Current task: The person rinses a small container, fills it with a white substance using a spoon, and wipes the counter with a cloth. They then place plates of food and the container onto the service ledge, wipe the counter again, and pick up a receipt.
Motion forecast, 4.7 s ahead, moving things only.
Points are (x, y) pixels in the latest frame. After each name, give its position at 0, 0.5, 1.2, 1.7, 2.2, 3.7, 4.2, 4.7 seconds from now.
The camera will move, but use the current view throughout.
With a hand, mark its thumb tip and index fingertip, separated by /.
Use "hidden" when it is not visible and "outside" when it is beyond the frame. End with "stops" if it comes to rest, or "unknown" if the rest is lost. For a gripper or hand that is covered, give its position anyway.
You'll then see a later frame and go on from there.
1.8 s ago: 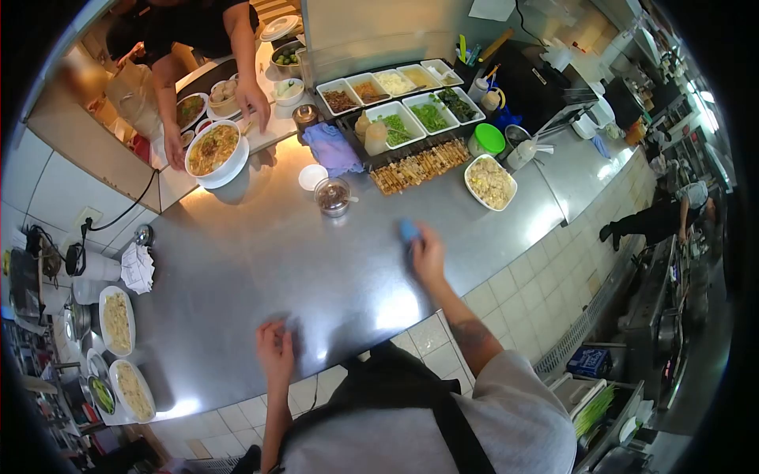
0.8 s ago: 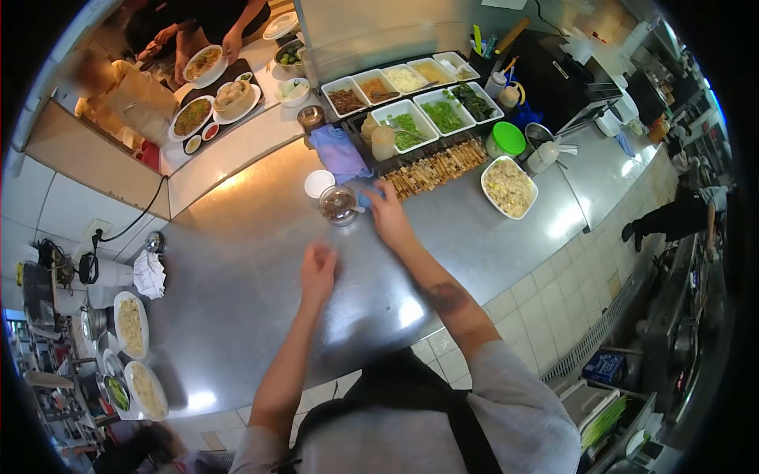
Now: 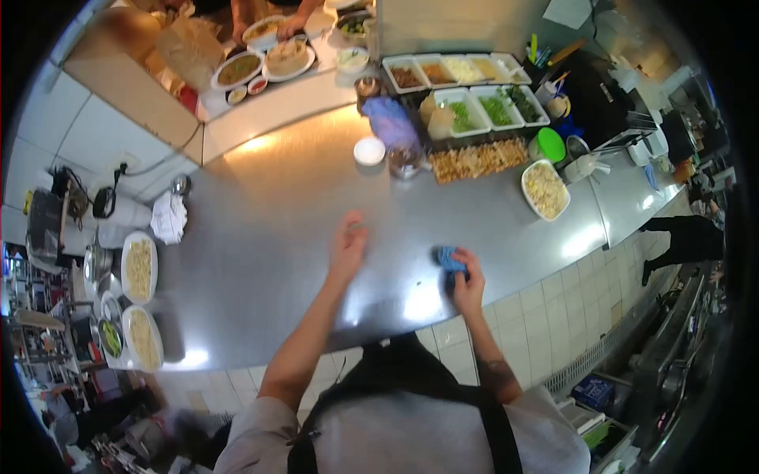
blue cleaning cloth: (449, 260) (303, 368) (240, 351) (316, 163) (332, 197) (469, 324) (556, 359) (610, 317)
left hand: (362, 234)/(358, 214) (224, 352)/(221, 345) (224, 358)/(222, 351) (219, 379)/(218, 375) (221, 351)/(219, 347) (346, 350)/(342, 342) (517, 341)/(520, 330) (605, 286)/(608, 277)
right hand: (457, 272)/(452, 258) (320, 361)/(308, 363) (249, 360)/(240, 352) (318, 166)/(321, 152) (337, 197)/(337, 187) (482, 326)/(470, 330) (553, 365)/(555, 357) (609, 318)/(610, 311)

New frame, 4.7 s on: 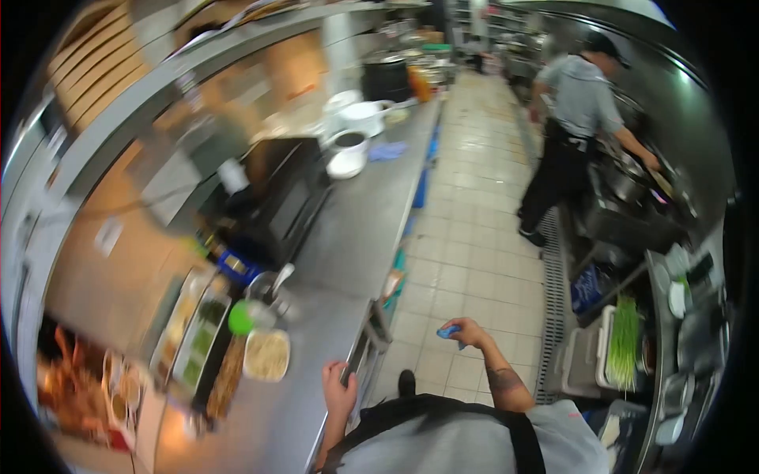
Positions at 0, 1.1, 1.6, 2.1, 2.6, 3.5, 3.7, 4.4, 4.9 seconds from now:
blue cleaning cloth: (449, 333) (512, 176) (512, 164) (502, 118) (503, 107) (469, 62) (467, 59) (438, 47) (417, 48)
container with yellow lid: hidden hidden hidden hidden hidden (424, 56) (417, 69) stops
chrome faucet: hidden hidden hidden (402, 53) (402, 53) (402, 53) (402, 53) (406, 54) (415, 43)
left hand: (353, 376)/(347, 367) (431, 128)/(427, 122) (459, 82)/(456, 79) (459, 76)/(454, 77) (458, 53)/(456, 52) (433, 45)/(432, 46) (416, 49)/(415, 54) (404, 54)/(405, 53) (414, 45)/(414, 46)
right hand: (449, 336)/(444, 329) (510, 174)/(511, 174) (510, 163)/(512, 164) (501, 117)/(503, 118) (503, 106)/(504, 108) (469, 61)/(468, 61) (467, 58)/(467, 59) (439, 47)/(437, 48) (418, 48)/(418, 49)

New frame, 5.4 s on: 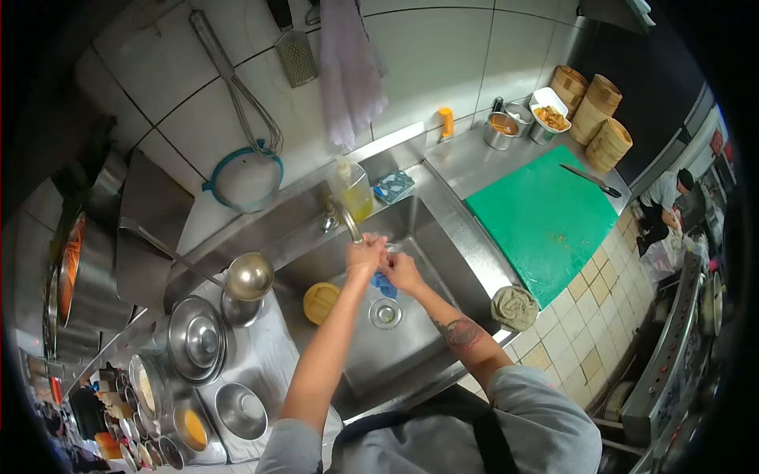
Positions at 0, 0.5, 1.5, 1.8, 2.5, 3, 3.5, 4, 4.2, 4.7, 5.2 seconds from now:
blue cleaning cloth: (383, 282) (371, 278) (371, 267) (378, 274) (370, 285) (374, 277) (372, 271) (373, 276) (374, 279) (377, 269) (370, 268)
left hand: (376, 237)/(378, 247) (346, 255)/(361, 271) (349, 252)/(344, 245) (376, 268)/(368, 256) (357, 276)/(366, 268) (357, 254)/(371, 254) (362, 258)/(368, 258) (360, 251)/(368, 251) (361, 251)/(371, 251) (364, 247)/(370, 251) (355, 267)/(362, 266)
right hand: (379, 268)/(381, 265) (361, 257)/(363, 255) (385, 252)/(383, 256) (358, 244)/(356, 247) (356, 305)/(368, 302) (365, 256)/(365, 256) (378, 238)/(376, 254) (360, 244)/(366, 252) (360, 243)/(363, 248) (378, 238)/(373, 248) (365, 262)/(372, 267)

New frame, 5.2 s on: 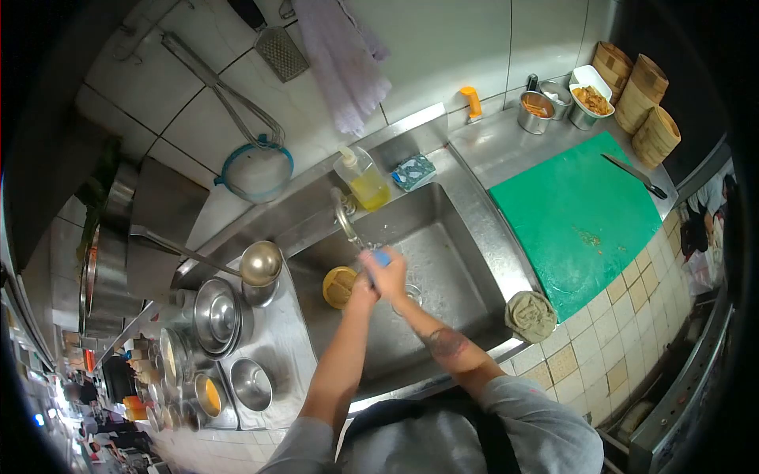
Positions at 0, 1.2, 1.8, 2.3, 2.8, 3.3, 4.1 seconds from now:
blue cleaning cloth: (377, 261) (370, 249) (389, 277) (381, 262) (369, 265) (366, 266) (379, 274)
left hand: (368, 256)/(375, 255) (364, 241)/(376, 239) (388, 260)/(381, 260) (358, 253)/(369, 253) (367, 251)/(375, 253) (366, 253)/(374, 253) (371, 247)/(368, 247)
right hand: (364, 257)/(372, 262) (357, 244)/(364, 244) (386, 232)/(380, 231) (389, 243)/(393, 239) (357, 252)/(367, 257) (359, 251)/(364, 251) (384, 281)/(386, 273)

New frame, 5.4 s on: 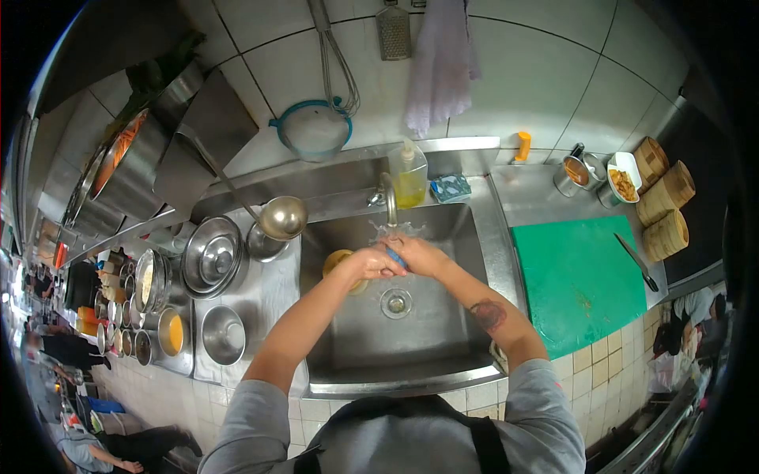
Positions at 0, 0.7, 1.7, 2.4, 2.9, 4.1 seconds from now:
blue cleaning cloth: (395, 257) (398, 253) (406, 256) (462, 294) (454, 317) (477, 398)
chrome faucet: (385, 198) (385, 198) (385, 198) (385, 198) (378, 201) (410, 215)
left hand: (402, 270)/(401, 264) (388, 253)/(388, 245) (400, 249)/(398, 247) (369, 214)/(368, 210) (379, 243)/(380, 220) (473, 397)/(481, 384)
right hand: (399, 261)/(383, 238) (393, 262)/(396, 246) (401, 267)/(402, 263) (451, 303)/(458, 294) (443, 326)/(450, 316) (489, 399)/(489, 395)

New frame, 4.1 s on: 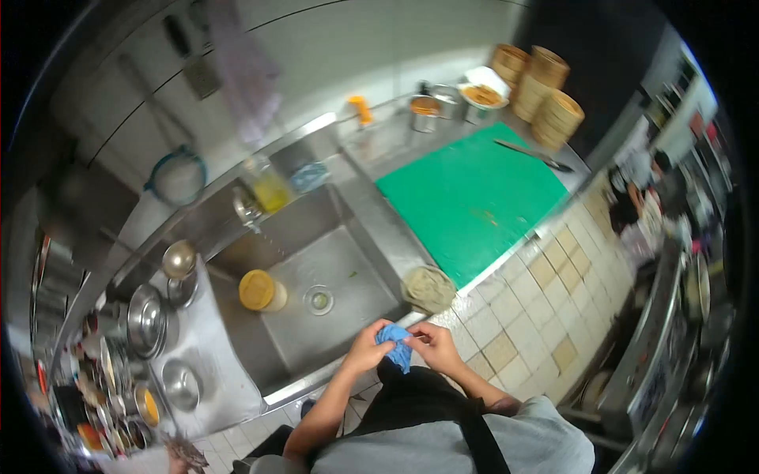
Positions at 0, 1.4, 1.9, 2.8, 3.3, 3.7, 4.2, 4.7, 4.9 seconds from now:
blue cleaning cloth: (396, 344) outside outside outside outside hidden hidden hidden hidden
left hand: (392, 345)/(395, 330) outside outside outside unknown
right hand: (405, 340)/(405, 336) outside outside unknown

